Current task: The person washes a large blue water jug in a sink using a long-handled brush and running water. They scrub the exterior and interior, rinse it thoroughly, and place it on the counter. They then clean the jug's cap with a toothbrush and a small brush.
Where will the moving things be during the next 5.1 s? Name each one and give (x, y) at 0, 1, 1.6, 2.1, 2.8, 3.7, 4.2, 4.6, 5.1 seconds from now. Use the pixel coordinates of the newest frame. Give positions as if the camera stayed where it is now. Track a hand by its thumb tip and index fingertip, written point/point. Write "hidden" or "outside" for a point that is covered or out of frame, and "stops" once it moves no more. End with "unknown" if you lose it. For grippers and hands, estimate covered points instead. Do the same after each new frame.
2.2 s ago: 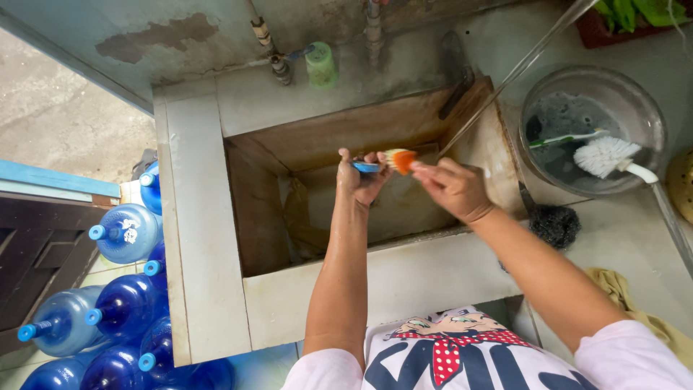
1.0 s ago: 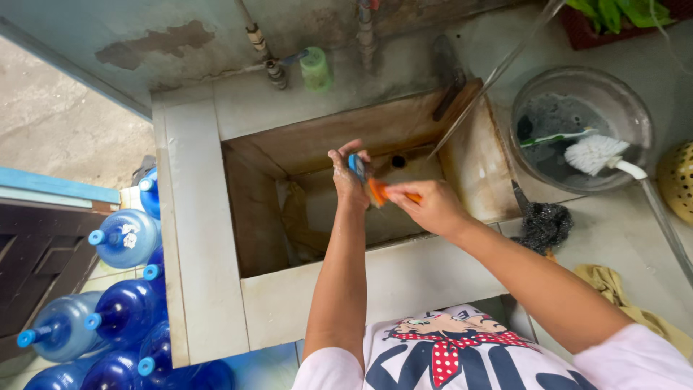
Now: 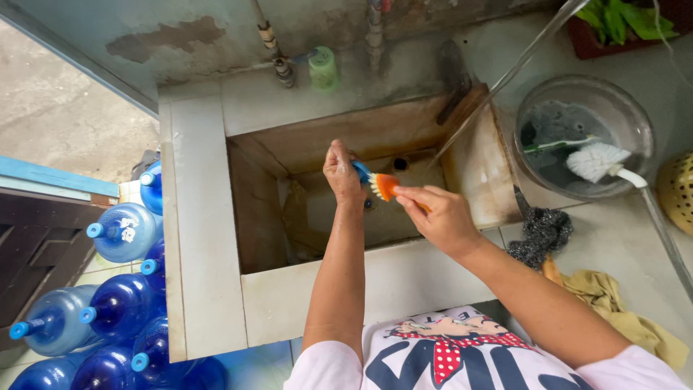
blue jug cap: (361, 171) (377, 161) (366, 166) (445, 164) (430, 162) (367, 171) (377, 167) (385, 170) (402, 185)
small orange scrub brush: (394, 190) (400, 168) (403, 197) (541, 143) (618, 188) stops
green and white toothbrush: (560, 144) (560, 144) (560, 144) (560, 144) (572, 147) (387, 192) (395, 186) (417, 170) (425, 177)
left hand: (338, 143)/(352, 162) (349, 145)/(384, 138) (338, 135)/(361, 150) (445, 136)/(448, 150) (412, 132)/(439, 138) (329, 155)/(374, 155) (348, 144)/(384, 154) (370, 140)/(397, 162) (392, 149)/(418, 182)
right hand: (400, 197)/(396, 186) (412, 180)/(409, 170) (407, 199)/(403, 188) (536, 154)/(550, 138) (552, 144)/(562, 140) (402, 200)/(395, 191) (401, 191)/(400, 189) (427, 167)/(422, 168) (430, 183)/(428, 183)

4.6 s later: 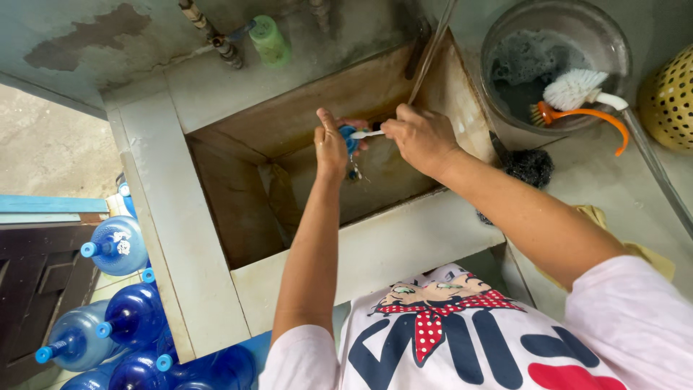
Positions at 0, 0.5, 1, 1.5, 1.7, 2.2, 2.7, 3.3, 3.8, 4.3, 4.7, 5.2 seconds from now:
blue jug cap: (349, 139) (368, 151) (361, 126) (371, 154) (365, 170) (360, 210) (373, 162) (377, 132) (381, 119) (404, 156) (405, 106) (389, 104)
green and white toothbrush: (377, 133) (390, 139) (386, 147) (395, 174) (362, 190) (387, 224) (401, 162) (382, 154) (399, 116) (417, 137) (525, 67) (526, 84)
left hand: (324, 109)/(362, 127) (349, 115)/(386, 145) (322, 103)/(370, 109) (349, 115)/(379, 139) (336, 132)/(369, 156) (357, 164)/(380, 206) (359, 113)/(396, 159) (338, 105)/(382, 116) (337, 95)/(384, 107) (397, 98)/(427, 156) (378, 82)/(412, 85) (374, 92)/(372, 76)
right hand: (388, 127)/(383, 130) (397, 144)/(395, 144) (397, 154)/(393, 151) (396, 191)/(400, 196) (357, 203)/(354, 215) (382, 234)/(385, 240) (409, 174)/(418, 175) (389, 160)/(396, 171) (408, 128)/(420, 131) (421, 142)/(428, 136) (517, 78)/(517, 72) (383, 83)/(375, 82)

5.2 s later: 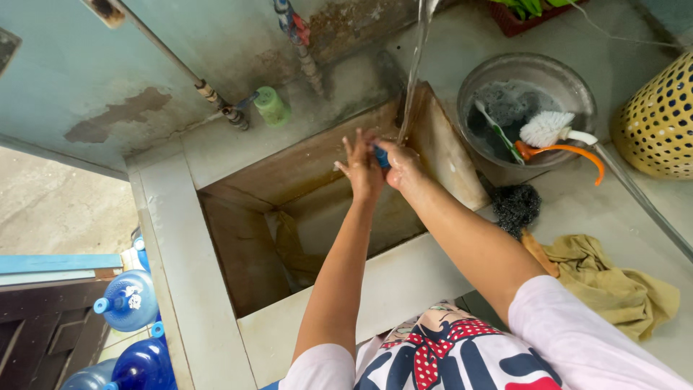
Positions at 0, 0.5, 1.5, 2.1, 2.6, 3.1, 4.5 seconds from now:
blue jug cap: (381, 157) (388, 131) (406, 160) (386, 163) stops
left hand: (366, 148)/(364, 134) (374, 130)/(387, 122) (394, 155)/(406, 154) (379, 166)/(381, 158) (366, 150)/(402, 160) (378, 153)/(389, 155) (377, 152)/(389, 155)
right hand: (374, 140)/(367, 139) (380, 133)/(381, 119) (410, 134)/(406, 134) (396, 151)/(386, 156) (377, 163)/(389, 157) (394, 146)/(382, 152) (390, 160)/(394, 162)

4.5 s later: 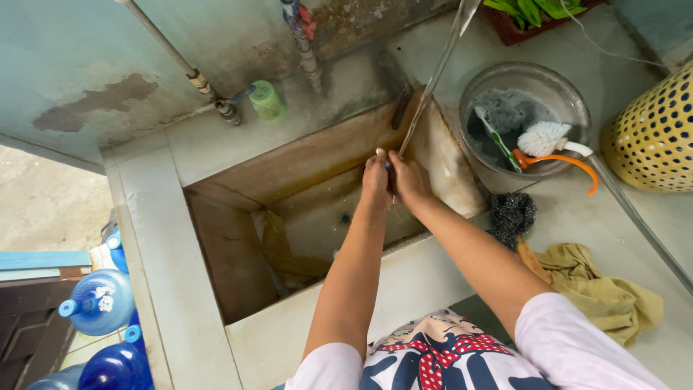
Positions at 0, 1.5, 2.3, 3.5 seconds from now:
blue jug cap: (388, 167) (381, 164) (354, 197) outside
left hand: (375, 152)/(387, 156) (368, 163)/(372, 154) (353, 200)/(351, 193) outside
right hand: (389, 161)/(392, 162) (382, 170)/(374, 156) (348, 212)/(347, 197) outside

